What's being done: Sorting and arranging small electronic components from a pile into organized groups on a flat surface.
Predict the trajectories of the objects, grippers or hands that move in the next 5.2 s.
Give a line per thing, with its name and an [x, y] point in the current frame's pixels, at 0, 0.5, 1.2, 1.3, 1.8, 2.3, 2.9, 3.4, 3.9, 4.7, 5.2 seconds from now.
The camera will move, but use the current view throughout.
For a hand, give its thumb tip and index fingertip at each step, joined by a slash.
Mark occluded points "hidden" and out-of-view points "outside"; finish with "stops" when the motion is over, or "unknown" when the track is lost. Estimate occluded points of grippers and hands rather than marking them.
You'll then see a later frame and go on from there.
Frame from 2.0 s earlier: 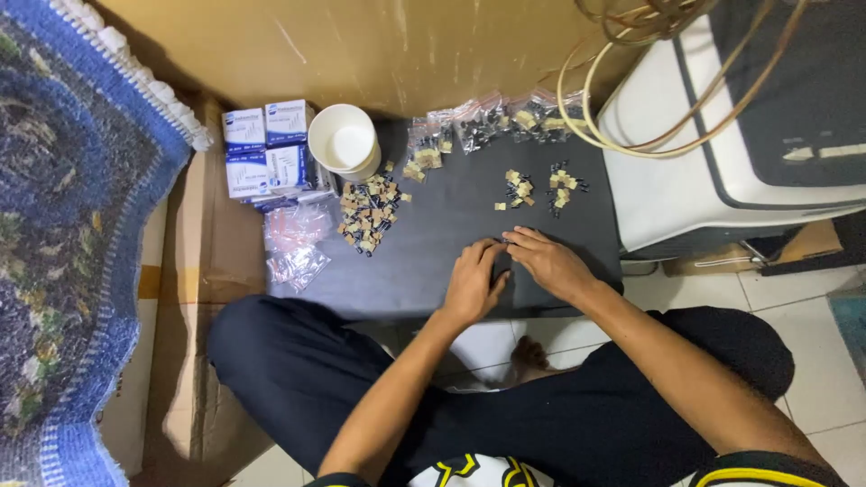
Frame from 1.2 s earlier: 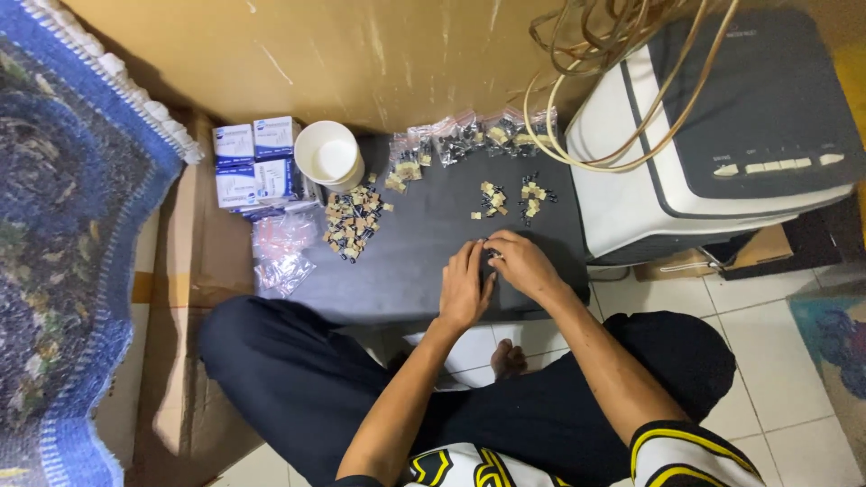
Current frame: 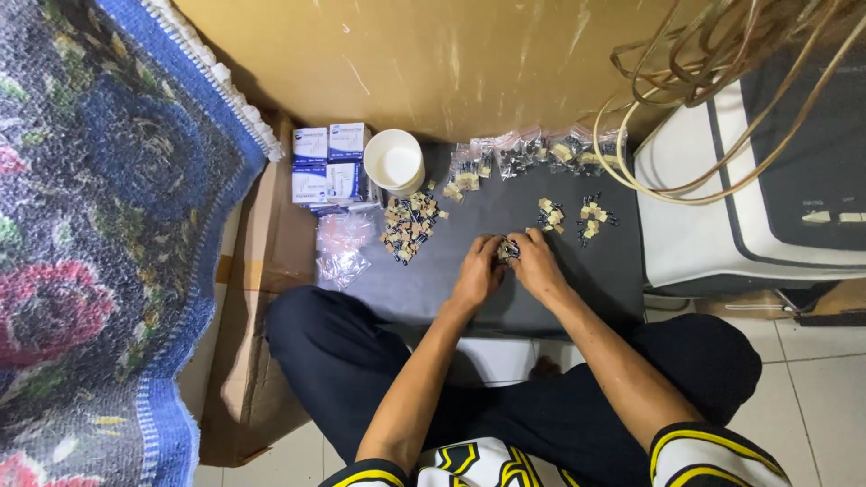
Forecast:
small bunch of black capacitors with tan tape tabs: [507, 250] [500, 236] [506, 233] [506, 232] [504, 232] stops
left hand: [504, 268]/[501, 239] [501, 260]/[492, 221] [502, 246]/[504, 220] [500, 248]/[502, 219] [499, 249]/[502, 225] [500, 248]/[503, 224] [512, 254]/[501, 218] [506, 241]/[508, 225] [501, 252]/[486, 213] [487, 274]/[482, 250] [475, 284]/[469, 252]
right hand: [511, 260]/[511, 236] [501, 244]/[502, 225] [508, 244]/[509, 222] [508, 242]/[510, 221] [509, 243]/[507, 222] [510, 243]/[507, 222] [534, 225]/[532, 206] [532, 239]/[527, 218] [517, 230]/[512, 215] [481, 243]/[478, 225] [445, 295]/[443, 255]

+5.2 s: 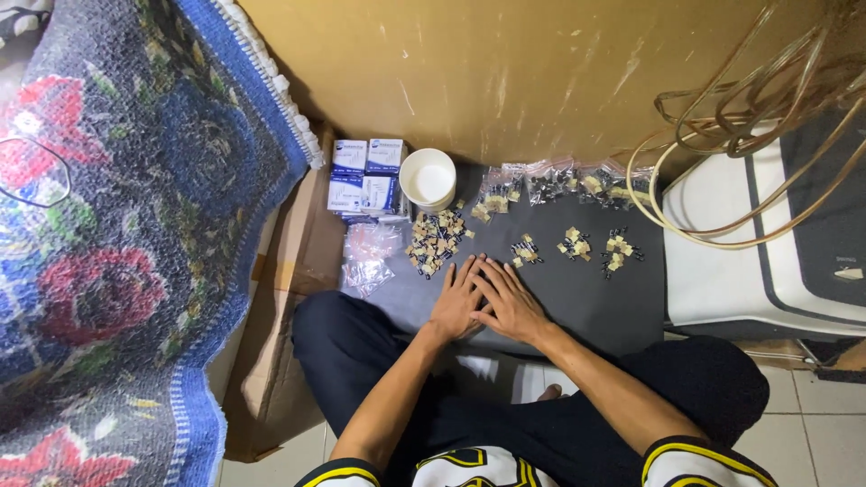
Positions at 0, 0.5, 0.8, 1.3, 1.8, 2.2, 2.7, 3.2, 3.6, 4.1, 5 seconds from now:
left hand: [496, 305]/[493, 273] [500, 311]/[494, 274] [500, 309]/[495, 273] [495, 308]/[492, 275] [499, 307]/[496, 273] [499, 307]/[496, 273] [500, 306]/[496, 272] [499, 305]/[495, 272] [485, 286]/[482, 262] [473, 281]/[470, 264] [467, 282]/[464, 253]
right hand: [467, 313]/[469, 274] [473, 266]/[474, 256] [467, 241]/[468, 233] [461, 239]/[462, 224] [498, 260]/[511, 239] [500, 260]/[508, 240] [510, 246]/[505, 233] [510, 250]/[516, 229] [511, 256]/[519, 231] [472, 258]/[463, 246] [495, 304]/[490, 284]

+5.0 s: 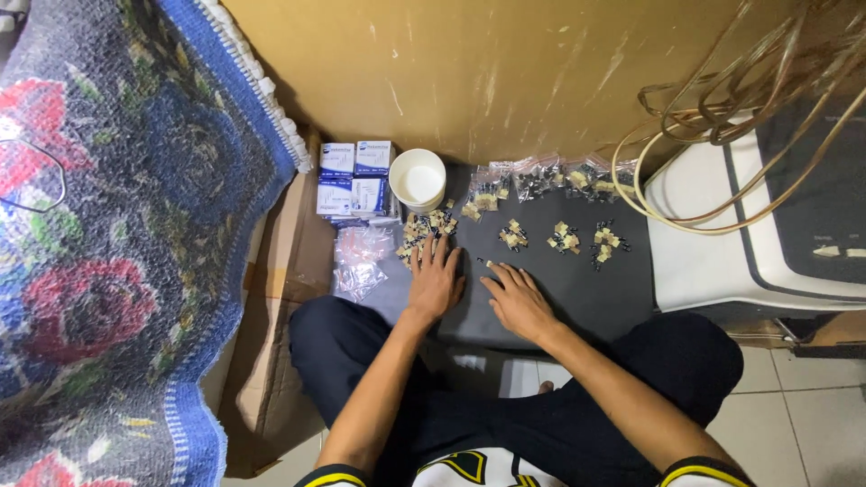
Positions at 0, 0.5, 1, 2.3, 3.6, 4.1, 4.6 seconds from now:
left hand: [462, 280]/[458, 251] [465, 280]/[456, 247] [466, 274]/[461, 248] [465, 263]/[451, 237] [466, 261]/[465, 242] [470, 262]/[473, 260] [473, 261]/[474, 256]
right hand: [491, 300]/[485, 281] [479, 290]/[479, 264] [479, 289]/[478, 264] [475, 284]/[474, 261] [477, 283]/[476, 261] [484, 268]/[479, 251] [483, 261]/[478, 257]

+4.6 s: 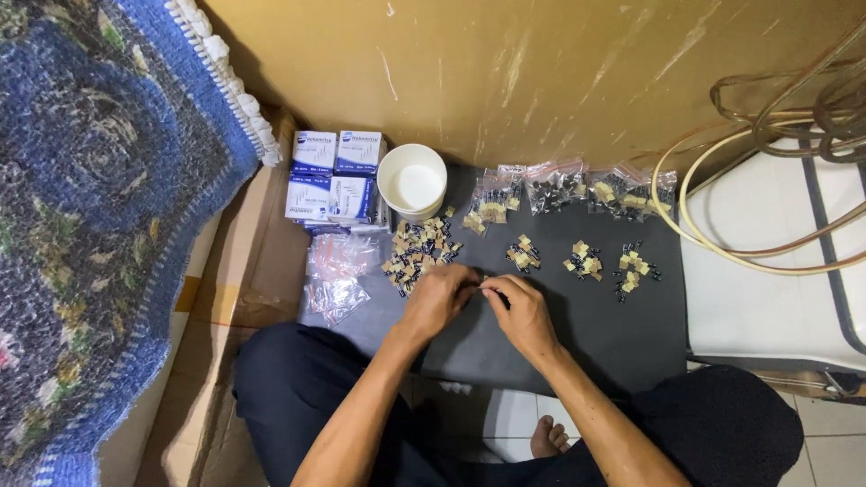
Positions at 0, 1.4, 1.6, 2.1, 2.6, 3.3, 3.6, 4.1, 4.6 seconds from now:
black capacitor with tan tape tab: [455, 249] [462, 251] [462, 254] [472, 259] [473, 257] [474, 276] [475, 282] [475, 293] [475, 293]
left hand: [473, 289]/[475, 283] [454, 278]/[451, 270] [454, 279]/[451, 271] [462, 282]/[461, 275] [467, 286]/[470, 276] [463, 286]/[459, 286] [464, 290]/[463, 286] stops

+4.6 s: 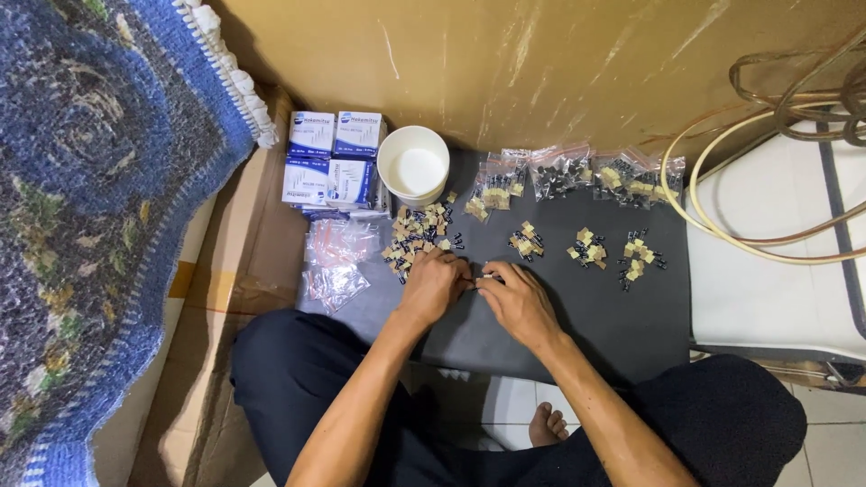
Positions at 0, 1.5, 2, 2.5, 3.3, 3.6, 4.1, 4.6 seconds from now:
black capacitor with tan tape tab: hidden [506, 271] [601, 294] [624, 302] [612, 308] stops
black capacitor with tan tape tab: [476, 281] hidden hidden hidden [609, 320] stops
left hand: [468, 283]/[463, 281] [461, 270]/[460, 261] [462, 275]/[463, 262] [461, 278]/[463, 271] [485, 297]/[491, 293] [470, 271]/[470, 248] [478, 280]/[477, 256] [489, 290]/[495, 270]
right hand: [485, 291]/[480, 288] [487, 325]/[488, 287] [555, 345]/[576, 303] [565, 346]/[597, 309] [514, 344]/[521, 311] [506, 334]/[512, 302] [508, 333]/[514, 304] [504, 329]/[508, 299]

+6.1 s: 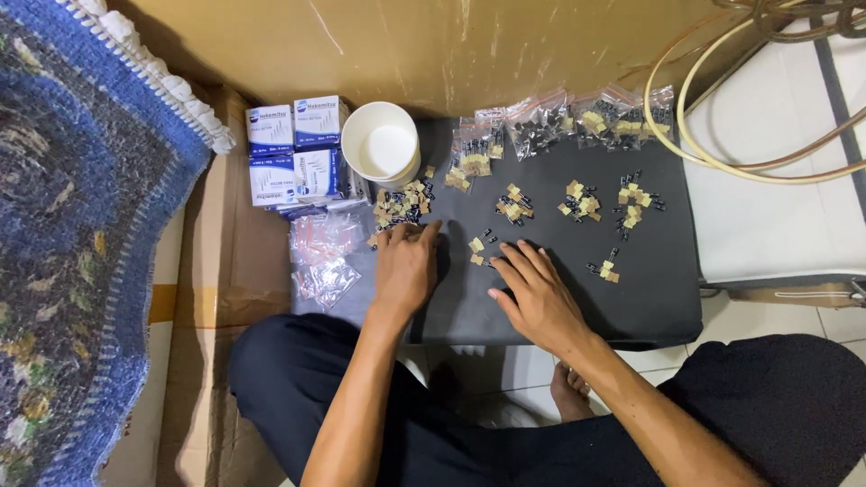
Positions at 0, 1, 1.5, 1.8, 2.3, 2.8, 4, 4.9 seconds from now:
black capacitor with tan tape tab: [479, 243] [478, 245] hidden hidden hidden [563, 248] [550, 254] [550, 254]
black capacitor with tan tape tab: hidden hidden hidden hidden [437, 237] [436, 234] [462, 246] [471, 254]
left hand: [430, 250]/[438, 225] [435, 252]/[442, 228] [442, 258]/[449, 233] [438, 256]/[444, 233] [426, 253]/[430, 239] [417, 248]/[415, 236] [463, 278]/[469, 263] [446, 275]/[443, 240]
right hand: [491, 290]/[493, 261] [477, 297]/[475, 252] [466, 290]/[467, 241] [470, 306]/[470, 258] [517, 314]/[532, 262] [508, 312]/[521, 262] [489, 330]/[497, 280] [469, 306]/[478, 260]

